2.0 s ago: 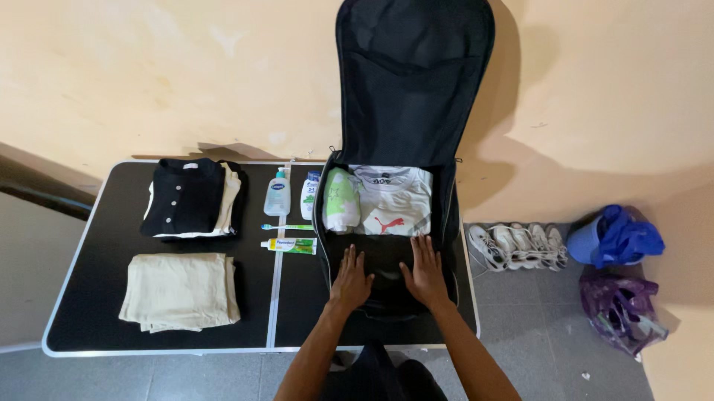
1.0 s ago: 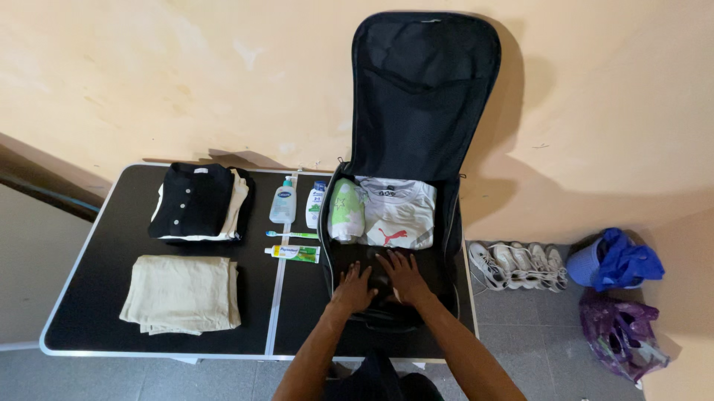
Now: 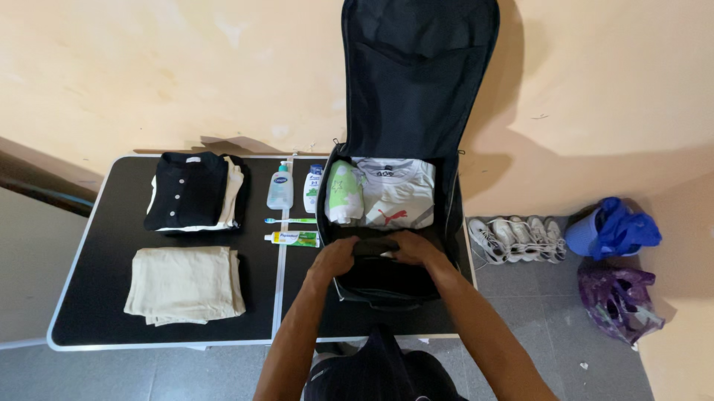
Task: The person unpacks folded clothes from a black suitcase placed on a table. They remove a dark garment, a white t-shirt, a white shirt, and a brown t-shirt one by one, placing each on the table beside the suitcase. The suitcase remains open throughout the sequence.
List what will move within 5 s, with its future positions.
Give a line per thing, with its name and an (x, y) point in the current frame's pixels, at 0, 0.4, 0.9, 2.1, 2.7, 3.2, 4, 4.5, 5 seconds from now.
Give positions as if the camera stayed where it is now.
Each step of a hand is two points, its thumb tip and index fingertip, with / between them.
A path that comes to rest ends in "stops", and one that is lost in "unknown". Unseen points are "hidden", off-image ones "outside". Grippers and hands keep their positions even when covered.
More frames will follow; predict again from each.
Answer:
dark olive folded garment: (377, 252) (379, 253) (384, 253) (391, 251) (385, 247) (393, 244) (397, 235) (399, 242) (417, 246)
left hand: (348, 254)/(356, 242) (372, 269)/(367, 244) (374, 243)/(345, 222) (384, 272)/(365, 232) (395, 288)/(400, 244) (384, 249)/(389, 237) (330, 234)/(344, 235) (328, 229)/(348, 225) (340, 228)/(363, 223)
right hand: (390, 255)/(383, 245) (391, 256)/(381, 243) (395, 246)/(401, 232) (410, 253)/(437, 245) (401, 249)/(442, 236) (426, 249)/(441, 229) (455, 230)/(449, 211) (463, 232)/(468, 218) (483, 249)/(463, 233)

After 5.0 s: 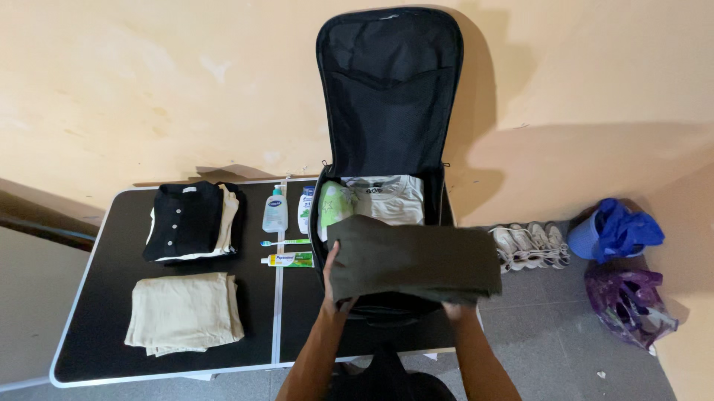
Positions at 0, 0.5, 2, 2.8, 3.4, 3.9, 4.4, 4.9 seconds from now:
dark olive folded garment: (411, 260) (407, 265) (402, 267) (380, 243) (373, 247) (369, 240) (376, 239) (385, 241)
left hand: (334, 247)/(357, 241) (330, 252)/(352, 247) (309, 243)/(313, 242) (365, 254)/(383, 225) (340, 255)/(367, 240) (330, 248)/(355, 238) (328, 244)/(353, 232) (328, 243)/(351, 233)
right hand: (476, 257)/(454, 243) (460, 254)/(440, 238) (437, 267)/(419, 247) (388, 243)/(411, 217) (354, 319)/(350, 278) (467, 249)/(440, 237) (455, 254)/(446, 243) (463, 251)/(459, 236)

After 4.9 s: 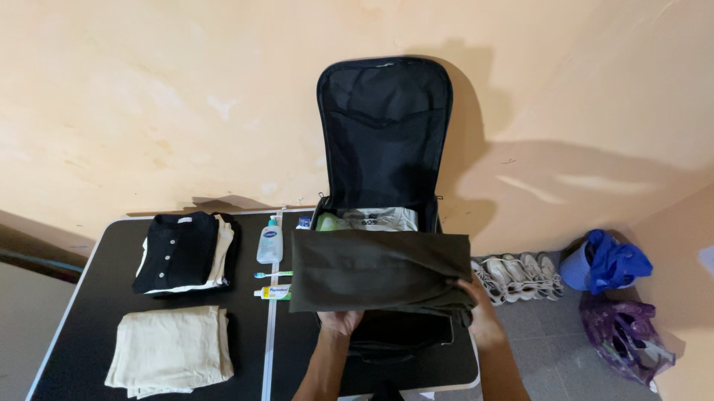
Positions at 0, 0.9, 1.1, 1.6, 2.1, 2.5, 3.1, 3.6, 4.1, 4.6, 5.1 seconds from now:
dark olive folded garment: (380, 272) (395, 286) (390, 287) (393, 288) (393, 288) (395, 294) (384, 292) (389, 288) (390, 296) (387, 291) (383, 301)
left hand: (324, 273)/(347, 263) (318, 276)/(324, 262) (319, 274)/(322, 273) (317, 274)/(324, 270) (340, 292)/(332, 286) (329, 292)/(344, 288) (322, 294)/(330, 289) (333, 294)/(329, 283) (322, 294)/(335, 291) (317, 289)/(335, 285) (308, 293)/(332, 290)
right hand: (457, 283)/(453, 268) (482, 277)/(457, 274) (460, 282)/(451, 272) (460, 281)/(451, 271) (458, 287)/(445, 280) (456, 281)/(446, 275) (445, 284)/(439, 274) (457, 285)/(451, 272) (452, 287)/(447, 276) (468, 281)/(447, 273) (459, 297)/(443, 289)

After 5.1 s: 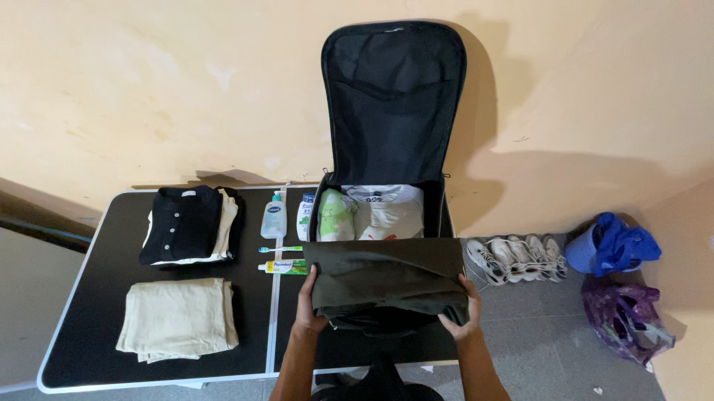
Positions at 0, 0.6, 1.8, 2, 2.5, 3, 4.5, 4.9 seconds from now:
dark olive folded garment: (386, 278) (391, 276) (401, 261) (386, 258) (378, 269) (385, 269) (341, 281) (261, 298)
left hand: (311, 269)/(335, 266) (324, 270)/(339, 267) (351, 249)/(386, 237) (332, 272)/(351, 242) (348, 265)/(370, 252) (350, 267)/(369, 257) (234, 300)/(268, 284) (182, 315)/(195, 306)
right hand: (463, 276)/(447, 269) (461, 277)/(450, 271) (376, 258)/(383, 229) (326, 285)/(335, 246) (348, 286)/(359, 239) (454, 278)/(439, 267) (404, 264)/(405, 249) (317, 279)/(336, 253)

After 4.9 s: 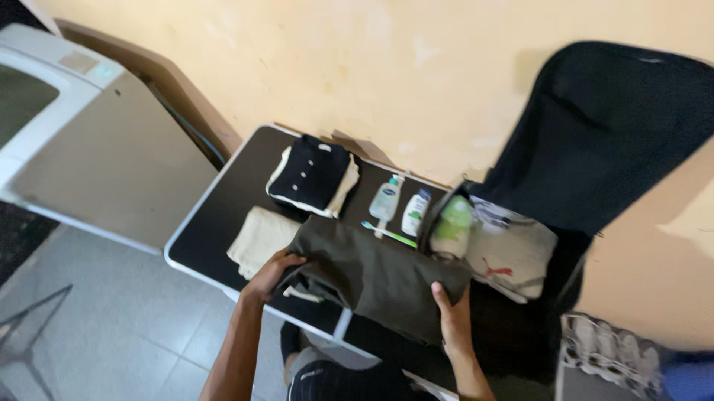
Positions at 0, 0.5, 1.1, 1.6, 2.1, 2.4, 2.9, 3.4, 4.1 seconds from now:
dark olive folded garment: (374, 276) (288, 253) (283, 257) (273, 252) stops
left hand: (302, 257)/(310, 254) (239, 238)/(247, 228) (241, 242)/(243, 232) (284, 247)/(287, 223) (280, 240)/(277, 213) (294, 242)/(291, 210) (352, 262)/(348, 228) (428, 290)/(429, 254) (473, 300)/(476, 266)
right hand: (436, 285)/(454, 267) (335, 258)/(351, 258) (330, 262)/(352, 273) (289, 253)/(312, 237) (294, 245)/(316, 227) (308, 243)/(332, 224) (359, 254)/(385, 234) (437, 278)/(467, 260) (485, 292)/(510, 272)

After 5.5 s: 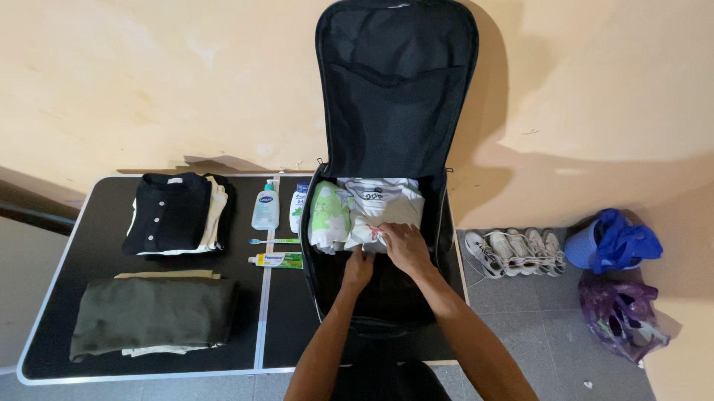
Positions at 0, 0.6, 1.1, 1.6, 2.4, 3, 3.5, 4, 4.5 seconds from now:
white t-shirt with red Puma logo: (385, 215) (377, 258) (374, 266) (390, 279) (389, 286) (388, 257) (386, 243) (391, 252) (397, 248)
left hand: (371, 252)/(365, 241) (356, 247)/(373, 242) (346, 254)/(369, 243) (352, 257)/(367, 249) (354, 253)/(370, 251) (355, 234)/(353, 225) (350, 227)/(354, 218) (348, 227)/(348, 220) (365, 241)/(357, 224)
right hand: (383, 236)/(383, 231) (377, 291)/(376, 279) (416, 254)/(408, 251) (439, 257)/(431, 245) (438, 262)/(409, 257) (431, 239)/(442, 222) (450, 231)/(419, 229) (436, 230)/(429, 222) (426, 233)/(427, 224)

